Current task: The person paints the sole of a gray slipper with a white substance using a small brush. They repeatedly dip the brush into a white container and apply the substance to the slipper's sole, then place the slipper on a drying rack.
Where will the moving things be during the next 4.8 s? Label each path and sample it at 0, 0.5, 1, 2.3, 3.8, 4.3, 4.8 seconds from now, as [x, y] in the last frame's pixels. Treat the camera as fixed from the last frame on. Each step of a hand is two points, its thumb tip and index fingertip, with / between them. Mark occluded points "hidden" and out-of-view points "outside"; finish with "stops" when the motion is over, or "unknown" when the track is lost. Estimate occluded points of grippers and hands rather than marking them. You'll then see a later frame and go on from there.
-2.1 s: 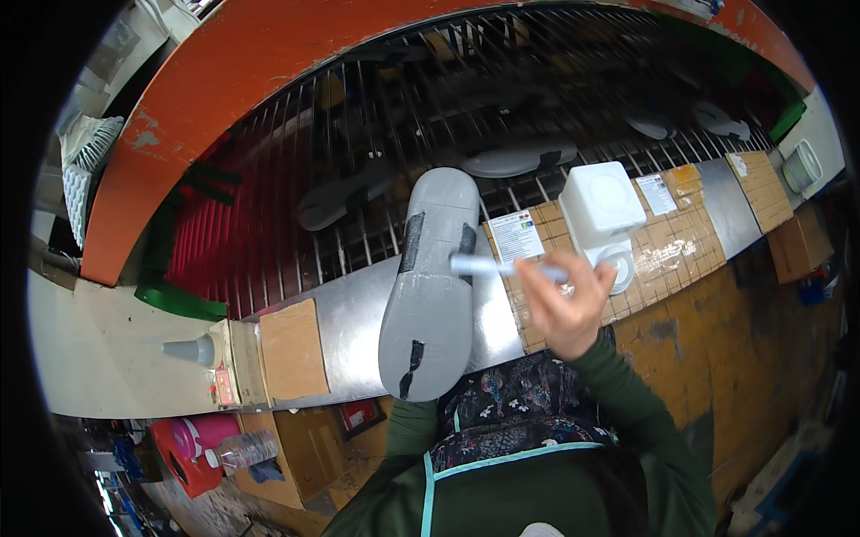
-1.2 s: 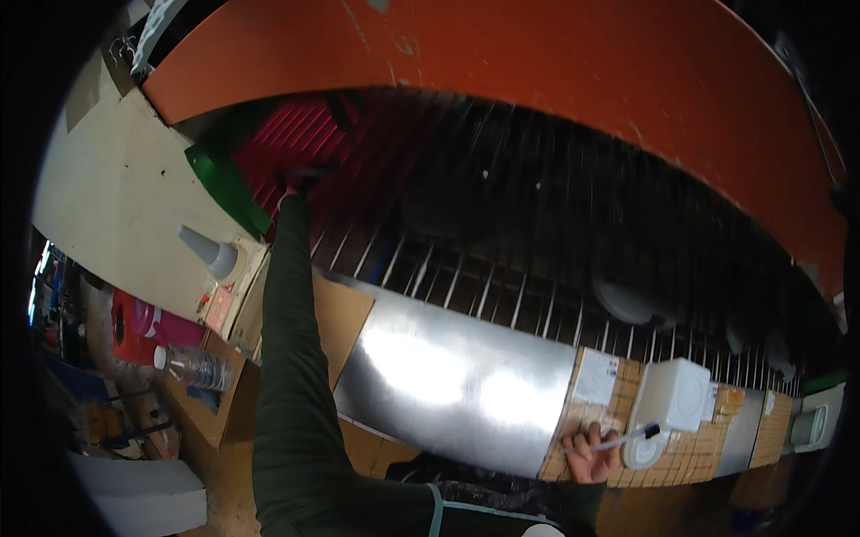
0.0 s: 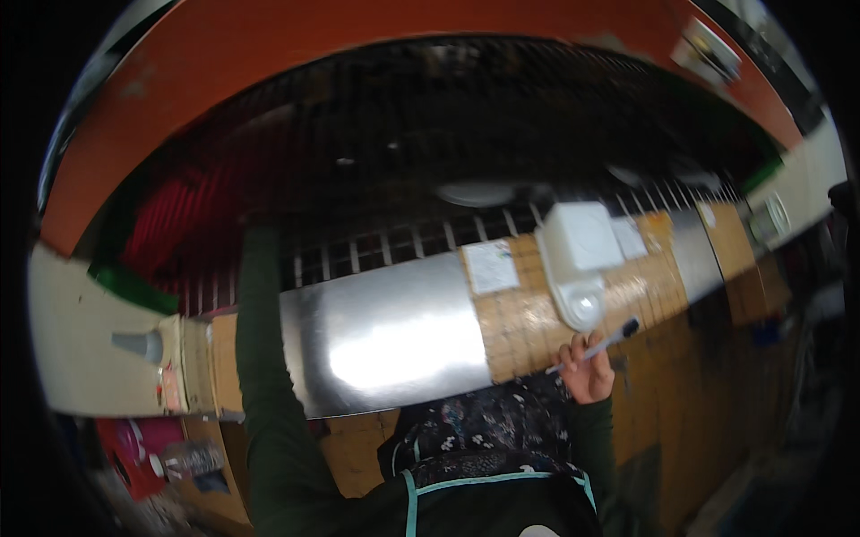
gray slipper with black strap: [337, 242] [445, 325] [451, 349] [494, 314] [496, 332] stops
small pale blue brush: [595, 348] [620, 319] [616, 313] [550, 328] [570, 273] [566, 276] [563, 279]
left hand: [248, 188]/[238, 178] [484, 373]/[510, 333] [426, 391]/[413, 372] [444, 353]/[492, 311] [468, 402]/[495, 342] [467, 381]/[495, 329] [458, 358]/[482, 320]
right hand: [599, 353]/[591, 341] [616, 319]/[617, 317] [609, 315]/[611, 310] [552, 334]/[560, 313] [571, 278]/[571, 260] [564, 284]/[566, 267] [563, 286]/[564, 269]

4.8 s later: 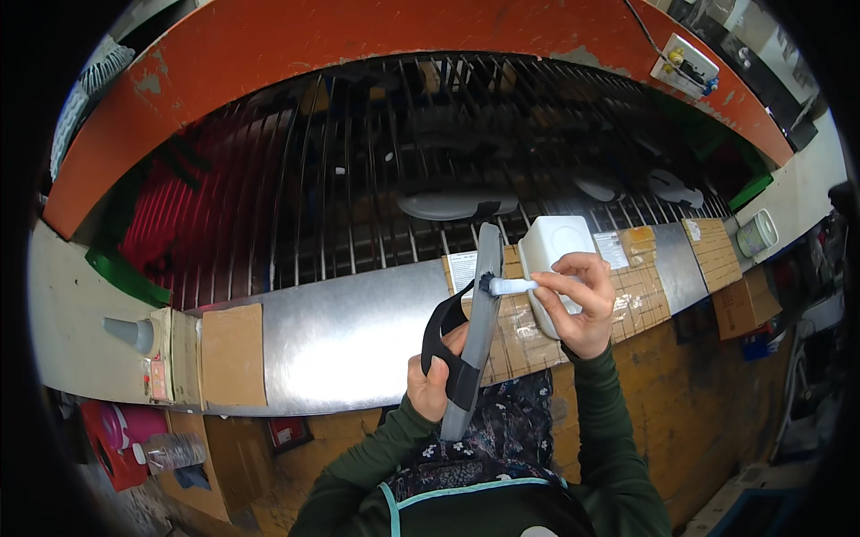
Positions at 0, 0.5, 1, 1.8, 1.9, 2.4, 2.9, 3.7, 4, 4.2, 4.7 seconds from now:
gray slipper with black strap: [472, 333] [471, 332] [468, 324] [465, 314] [464, 313] [479, 326] [461, 324] [446, 324] [449, 324] stops
small pale blue brush: [536, 285] [531, 287] [525, 289] [518, 301] [516, 302] [542, 246] [511, 320] [492, 354] [503, 330] [509, 323] [505, 334]
left hand: [433, 358]/[460, 324] [427, 336]/[462, 311] [423, 318]/[461, 296] [416, 305]/[458, 281] [415, 302]/[457, 280] [406, 307]/[470, 284] [384, 312]/[453, 285] [407, 326]/[429, 287] [415, 328]/[433, 288] [418, 327]/[439, 291] [415, 319]/[431, 280]
right hand: [536, 292]/[537, 274] [531, 294]/[533, 276] [526, 296]/[527, 280] [522, 307]/[523, 290] [522, 308]/[520, 292] [542, 261]/[544, 246] [518, 324]/[518, 307] [493, 361]/[494, 345] [501, 339]/[505, 324] [508, 332]/[513, 317] [506, 341]/[508, 326]

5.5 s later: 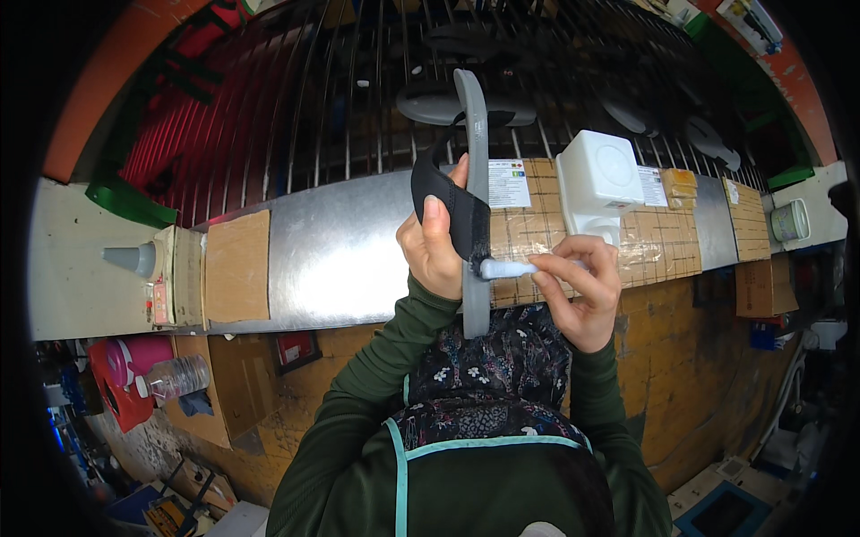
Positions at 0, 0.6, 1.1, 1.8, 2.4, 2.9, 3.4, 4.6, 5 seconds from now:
gray slipper with black strap: [469, 205] [481, 233] [449, 219] [450, 216] [457, 212] [462, 206] [468, 206] [443, 198] [451, 190]
small pale blue brush: [531, 267] [543, 239] [530, 282] [536, 268] [542, 260] [552, 254] [550, 254] [545, 262] [548, 244]
left hand: [428, 198]/[458, 157] [424, 235]/[436, 168] [490, 307]/[383, 163] [483, 322]/[416, 166] [482, 323]/[426, 154] [479, 322]/[429, 143] [480, 320]/[434, 143] [469, 258]/[394, 130] [474, 223]/[401, 129]
right hand: [534, 278]/[535, 259] [542, 255]/[541, 241] [537, 289]/[529, 277] [540, 279]/[543, 261] [549, 267]/[548, 250] [554, 263]/[555, 244] [555, 262]/[555, 244] [548, 270]/[550, 253] [554, 252]/[554, 233]

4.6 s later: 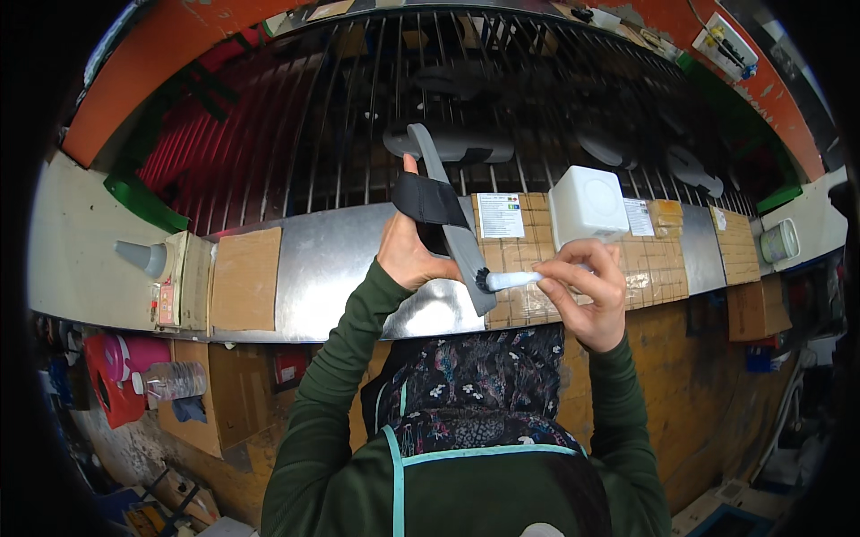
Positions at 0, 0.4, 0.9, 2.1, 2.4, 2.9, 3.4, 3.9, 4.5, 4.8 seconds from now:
gray slipper with black strap: [446, 219] [454, 213] [474, 214] [519, 267] [522, 281] [522, 293] [525, 300] [521, 301] [515, 302] [511, 308]
small pale blue brush: [536, 277] [538, 260] [548, 239] [554, 228] [550, 227] [546, 235] [550, 246] [553, 257] [551, 240] [521, 261]
left hand: [468, 275]/[406, 156] [473, 243]/[410, 156] [476, 216]/[473, 187] [475, 223]/[534, 245] [470, 223]/[539, 251] [465, 217]/[545, 253] [465, 223]/[540, 252] [464, 220]/[538, 251] [490, 245]/[530, 268] [487, 265]/[522, 263]
right hand: [539, 283]/[540, 268] [543, 267]/[543, 249] [550, 247]/[550, 227] [557, 232]/[554, 217] [560, 232]/[552, 215] [550, 238]/[549, 224] [555, 249]/[553, 235] [557, 260]/[556, 248] [552, 246]/[551, 229] [527, 261]/[523, 243]

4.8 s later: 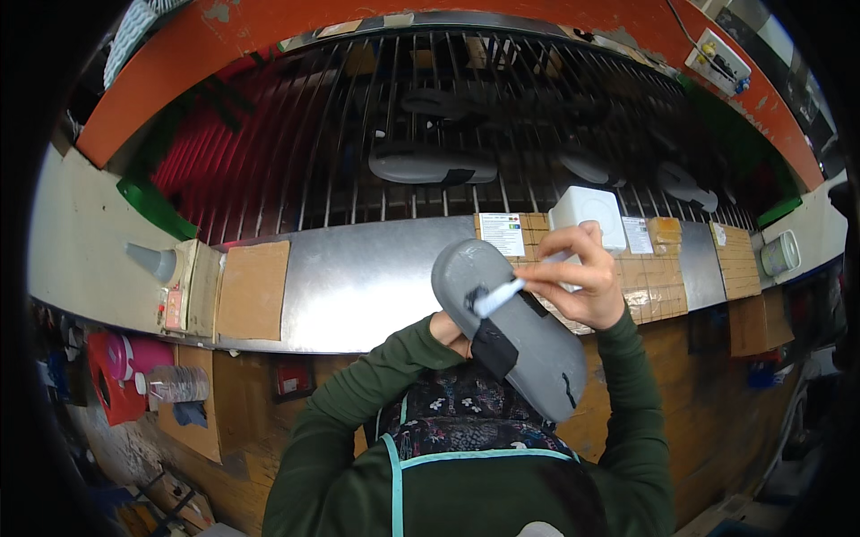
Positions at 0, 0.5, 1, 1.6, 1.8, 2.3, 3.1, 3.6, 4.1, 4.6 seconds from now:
gray slipper with black strap: [511, 329] [468, 324] [467, 273] [413, 268] [426, 285] [468, 283] [513, 284] stops
small pale blue brush: [520, 285] [575, 292] [586, 338] [614, 315] [613, 304] [597, 317] [557, 294] [583, 264] [582, 264] [576, 272]
left hand: [489, 288]/[522, 286] [414, 276]/[452, 259] [362, 245]/[411, 227] [382, 269]/[387, 239] [391, 286]/[399, 255] [448, 288]/[448, 254] [502, 317]/[493, 291] [501, 323]/[491, 301] [499, 322]/[490, 299] [497, 317]/[489, 295]
right hand: [526, 284]/[522, 267] [580, 301]/[572, 289] [557, 334]/[565, 298] [614, 317]/[614, 317] [610, 306]/[613, 303] [600, 315]/[594, 321] [557, 301]/[561, 289] [582, 277]/[593, 259] [583, 274]/[591, 256] [577, 280]/[583, 263]

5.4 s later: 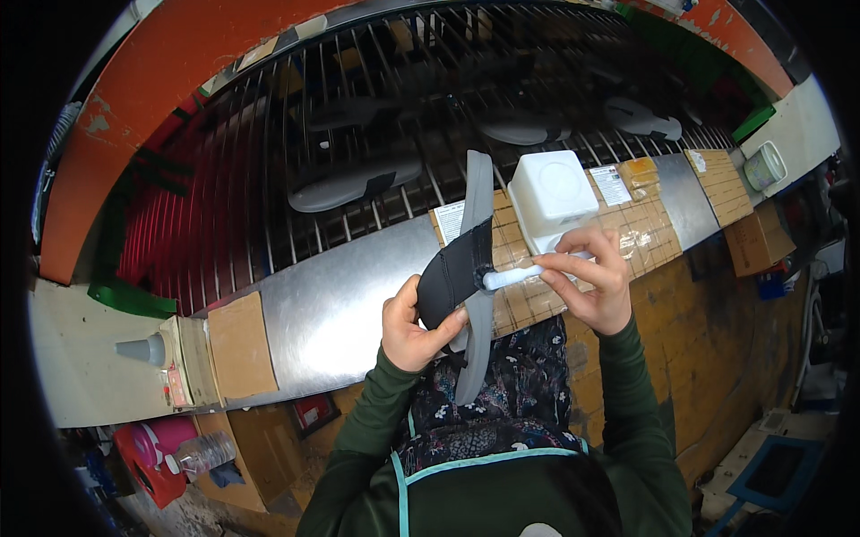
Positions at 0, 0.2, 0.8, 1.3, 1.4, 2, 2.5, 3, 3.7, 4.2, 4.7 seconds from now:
gray slipper with black strap: [469, 275] [466, 274] [456, 265] [443, 257] [440, 257] [465, 276] [428, 254] [411, 245] [414, 241] [405, 236] [398, 231]
small pale blue brush: [536, 270] [536, 274] [529, 281] [521, 290] [519, 292] [521, 246] [507, 290] [519, 300] [519, 278] [522, 287] [524, 285]
left hand: [462, 313]/[450, 290] [459, 311]/[447, 288] [452, 295]/[437, 266] [440, 280]/[422, 259] [437, 279]/[419, 258] [460, 317]/[428, 243] [441, 285]/[398, 237] [441, 279]/[395, 248] [445, 283]/[400, 253] [434, 270]/[389, 242] [422, 255]/[384, 234]
right hand: [542, 277]/[541, 259] [541, 279]/[539, 261] [535, 286]/[533, 268] [527, 295]/[524, 278] [524, 298]/[523, 281] [523, 263]/[519, 247] [514, 295]/[505, 284] [523, 305]/[519, 291] [525, 286]/[525, 268] [526, 295]/[527, 278] [529, 293]/[529, 277]

